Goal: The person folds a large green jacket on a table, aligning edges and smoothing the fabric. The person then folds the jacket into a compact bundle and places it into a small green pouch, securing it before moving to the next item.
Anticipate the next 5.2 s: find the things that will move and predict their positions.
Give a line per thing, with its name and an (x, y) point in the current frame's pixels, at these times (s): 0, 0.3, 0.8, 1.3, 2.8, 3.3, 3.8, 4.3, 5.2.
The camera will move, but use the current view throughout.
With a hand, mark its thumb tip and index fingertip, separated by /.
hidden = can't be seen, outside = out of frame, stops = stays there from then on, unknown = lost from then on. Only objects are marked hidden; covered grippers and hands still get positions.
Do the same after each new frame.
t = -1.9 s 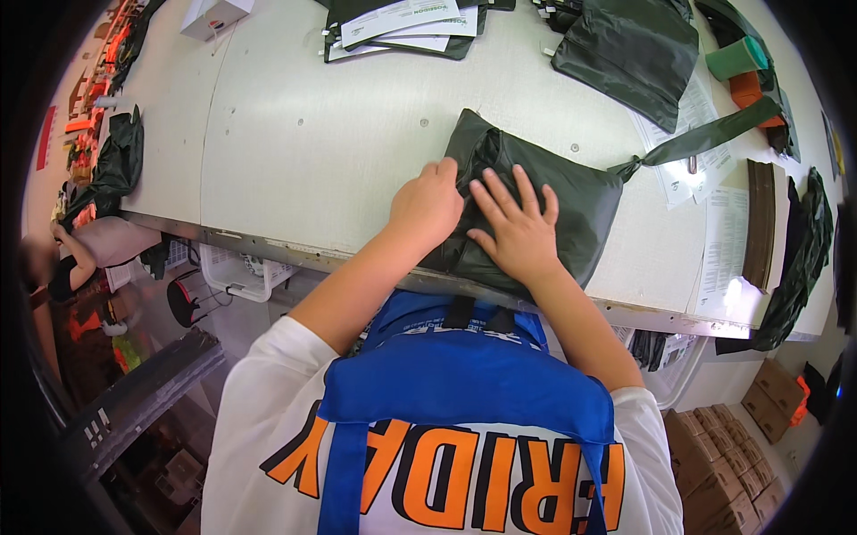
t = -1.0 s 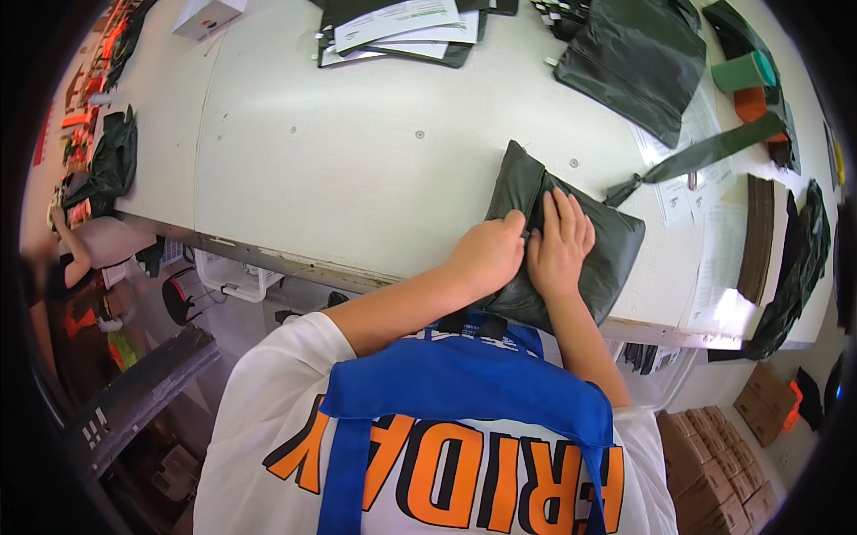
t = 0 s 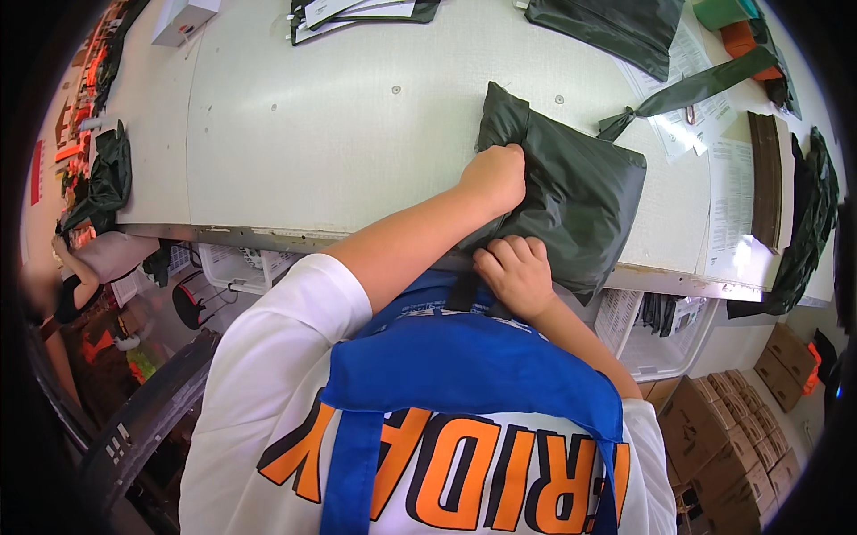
filled small green pouch: (560, 191) (558, 191) (544, 180) (536, 184) (688, 311) hidden hidden hidden hidden
large green rain jacket: hidden hidden hidden hidden hidden (376, 371) (377, 366) (306, 402) (99, 222)
left hand: (509, 175)/(507, 170) (511, 171)/(504, 170) (482, 220)/(473, 218) (477, 235)/(468, 233) (565, 335)/(575, 310) (428, 354)/(414, 350) (397, 382)/(399, 387) (299, 435)/(298, 412) unknown
right hand: (485, 271)/(482, 255) (497, 258)/(489, 247) (495, 220)/(483, 212) (516, 106)/(515, 102) (697, 325)/(694, 326) (543, 310)/(544, 295) (481, 295)/(484, 286) (350, 414)/(330, 378) unknown

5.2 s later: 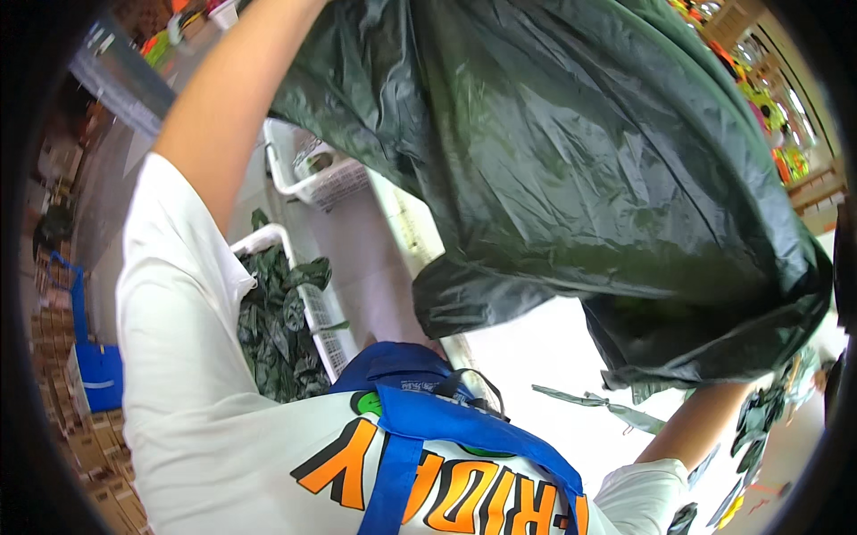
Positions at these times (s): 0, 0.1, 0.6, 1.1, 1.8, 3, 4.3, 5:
large green rain jacket: (576, 174) (630, 180) (765, 345) (648, 209) (602, 179) (563, 205) (554, 249) (559, 234)
right hand: (764, 278)/(782, 264) (778, 308)/(793, 298) (791, 450)/(795, 449) (528, 251)/(550, 211) (537, 277)/(552, 255) (491, 308)/(514, 310) (419, 319)/(442, 308) (455, 329)/(472, 312)

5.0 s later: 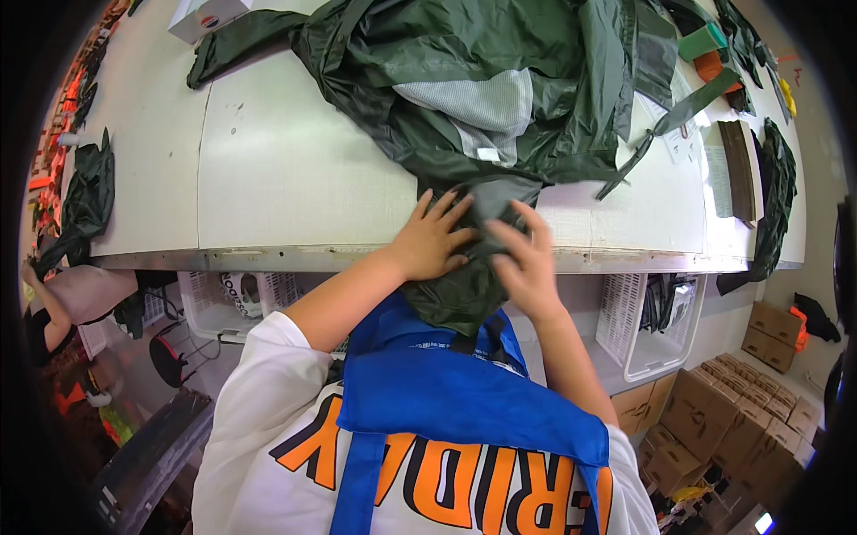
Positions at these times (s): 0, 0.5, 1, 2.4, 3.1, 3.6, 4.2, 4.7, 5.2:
large green rain jacket: (475, 80) (476, 80) (483, 70) (486, 56) (469, 23) (472, 13) (472, 12) (463, 12) (468, 29)
left hand: (464, 256)/(472, 232) (465, 254)/(482, 216) (478, 261)/(490, 238) (472, 219)/(471, 208) (484, 224)/(482, 216) (485, 206)/(477, 198) (466, 190)/(462, 171) (454, 166)/(454, 157) (495, 175)/(500, 160)
right hand: (499, 258)/(492, 229) (521, 282)/(494, 250) (487, 234)/(506, 213) (495, 216)/(489, 203) (513, 204)/(499, 175) (517, 210)/(519, 191) (518, 191)/(520, 174) (526, 165)/(533, 162) (519, 182)/(519, 170)

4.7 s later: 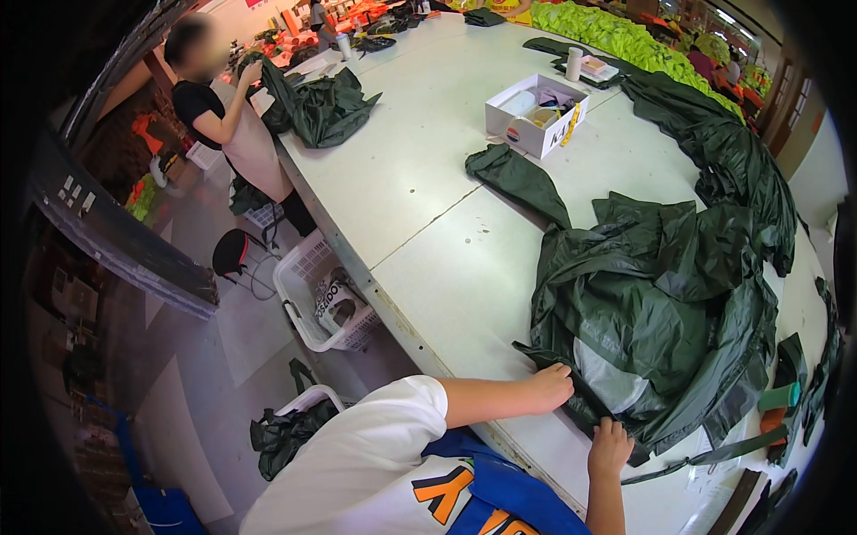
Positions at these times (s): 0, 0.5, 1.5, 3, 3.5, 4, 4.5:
large green rain jacket: (649, 314) (638, 330) (633, 352) (633, 344) (617, 339) (615, 344) (618, 350)
small thread snips: (714, 466) (714, 466) (714, 466) (646, 441) (568, 399) (579, 403) (557, 396)
left hand: (560, 397)/(565, 391) (578, 423)/(589, 417) (575, 455)/(573, 453) (521, 402)/(526, 382) (515, 413)/(533, 404) (510, 409)/(522, 401) (510, 392)/(514, 385)
right hand: (597, 429)/(603, 430) (584, 436)/(591, 429) (588, 463)/(593, 460) (657, 425)/(653, 417) (565, 406)/(572, 385) (570, 408)/(575, 389) (549, 403)/(558, 379)

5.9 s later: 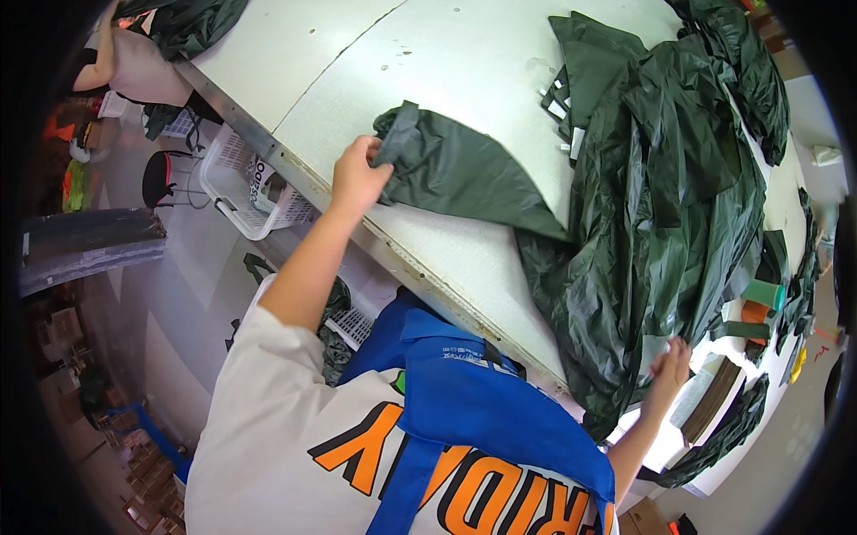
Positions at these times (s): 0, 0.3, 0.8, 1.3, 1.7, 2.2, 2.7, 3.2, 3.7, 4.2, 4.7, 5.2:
large green rain jacket: (643, 214) (664, 224) (659, 233) (653, 238) (657, 245) (654, 245) (639, 246) (623, 272) (626, 262) (643, 259) (640, 271) (634, 262)
small thread snips: (663, 358) (579, 241) (610, 257) (609, 294) (571, 317) (657, 279) (650, 265) (644, 254) (639, 244) (642, 343) (635, 363) (656, 244)
left hand: (386, 167)/(377, 146) (502, 299)/(515, 290) (521, 281)/(530, 267) (507, 278)/(521, 263) (509, 292)/(522, 283) (410, 240)/(424, 203) (503, 255)/(502, 214) (480, 272)/(475, 247) (572, 205)/(578, 203) (547, 274)/(563, 275) (538, 290)/(554, 293) (494, 333)/(498, 326)
right hand: (677, 344)/(668, 343) (545, 238)/(547, 218) (586, 267)/(572, 247) (590, 294)/(587, 284) (551, 328)/(577, 299) (635, 263)/(632, 261) (623, 247)/(626, 253) (659, 320)/(663, 318) (636, 251)/(638, 239) (635, 325)/(638, 324) (619, 349)/(623, 348) (654, 254)/(656, 243)

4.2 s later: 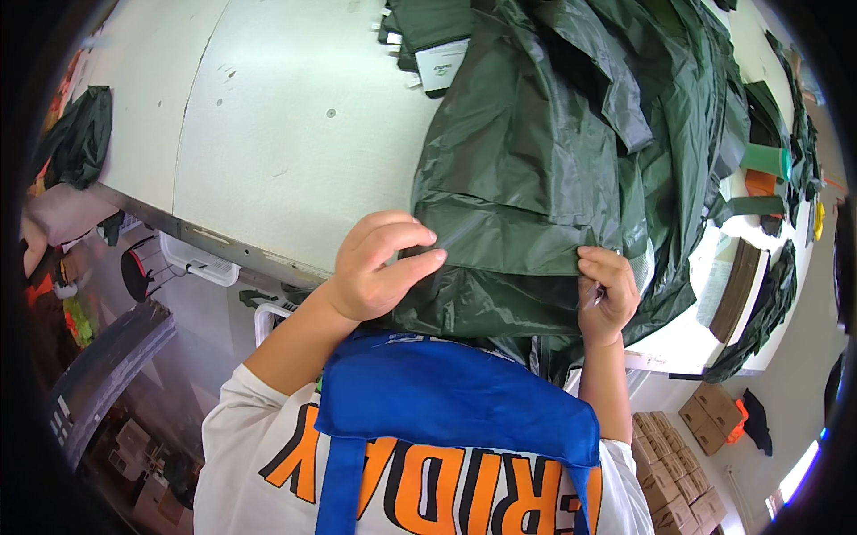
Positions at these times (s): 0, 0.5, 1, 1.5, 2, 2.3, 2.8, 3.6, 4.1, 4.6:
large green rain jacket: (562, 181) (557, 203) (561, 180) (579, 164) (606, 189) (600, 207) (588, 240) (510, 119) (490, 122) (406, 171)
small thread snips: (600, 288) (594, 318) (595, 139) (606, 186) (569, 236) (596, 288) (617, 283) (496, 337) (447, 354) hidden
left hand: (426, 254)/(439, 254) (414, 284)/(423, 288) (411, 326)/(417, 313) (524, 94)/(518, 91) (542, 175)/(551, 152) (533, 181)/(526, 187) (373, 231)/(405, 174) (466, 260)/(494, 209) (507, 146)/(497, 120) (325, 233)/(350, 216)
right hand: (586, 263)/(585, 266) (569, 303)/(571, 305) (597, 154)/(595, 138) (608, 170)/(594, 151) (545, 214)/(539, 179) (558, 277)/(529, 237) (596, 261)/(565, 221) (701, 192)/(692, 188) (462, 361)/(454, 341) (552, 272)/(536, 263)

